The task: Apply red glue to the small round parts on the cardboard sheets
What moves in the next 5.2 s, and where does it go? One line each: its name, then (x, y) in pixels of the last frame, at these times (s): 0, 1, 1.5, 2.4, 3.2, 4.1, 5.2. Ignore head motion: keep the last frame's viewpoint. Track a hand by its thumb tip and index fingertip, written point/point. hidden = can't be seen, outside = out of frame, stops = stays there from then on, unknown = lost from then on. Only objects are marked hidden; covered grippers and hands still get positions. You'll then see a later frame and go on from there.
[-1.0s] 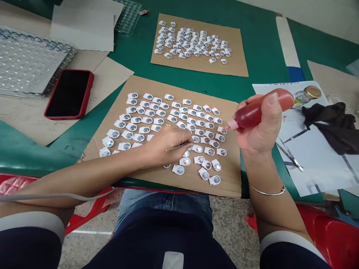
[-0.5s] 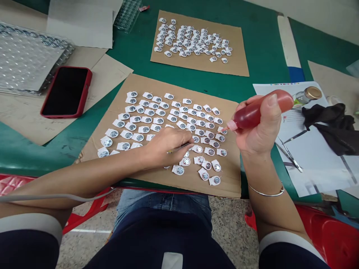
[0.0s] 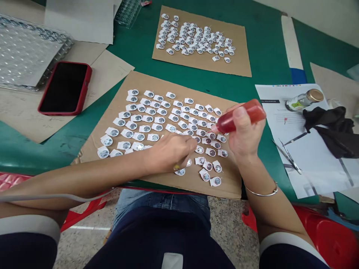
red glue squeeze bottle: (238, 118) (217, 124) (216, 124) (219, 122) (221, 123) (240, 148) (229, 146)
thin metal tool with yellow end: (182, 161) (188, 182) (188, 182) (186, 180) (184, 175) (178, 146) (178, 147)
left hand: (188, 149)/(190, 152) (195, 157)/(193, 158) (195, 157)/(193, 159) (194, 156)/(192, 159) (191, 153)/(191, 155) (189, 145)/(191, 148) (189, 144)/(191, 148)
right hand: (236, 109)/(230, 116) (202, 125)/(207, 125) (203, 125)/(207, 125) (205, 119)/(210, 121) (204, 123)/(214, 124) (233, 144)/(236, 139) (219, 142)/(226, 138)

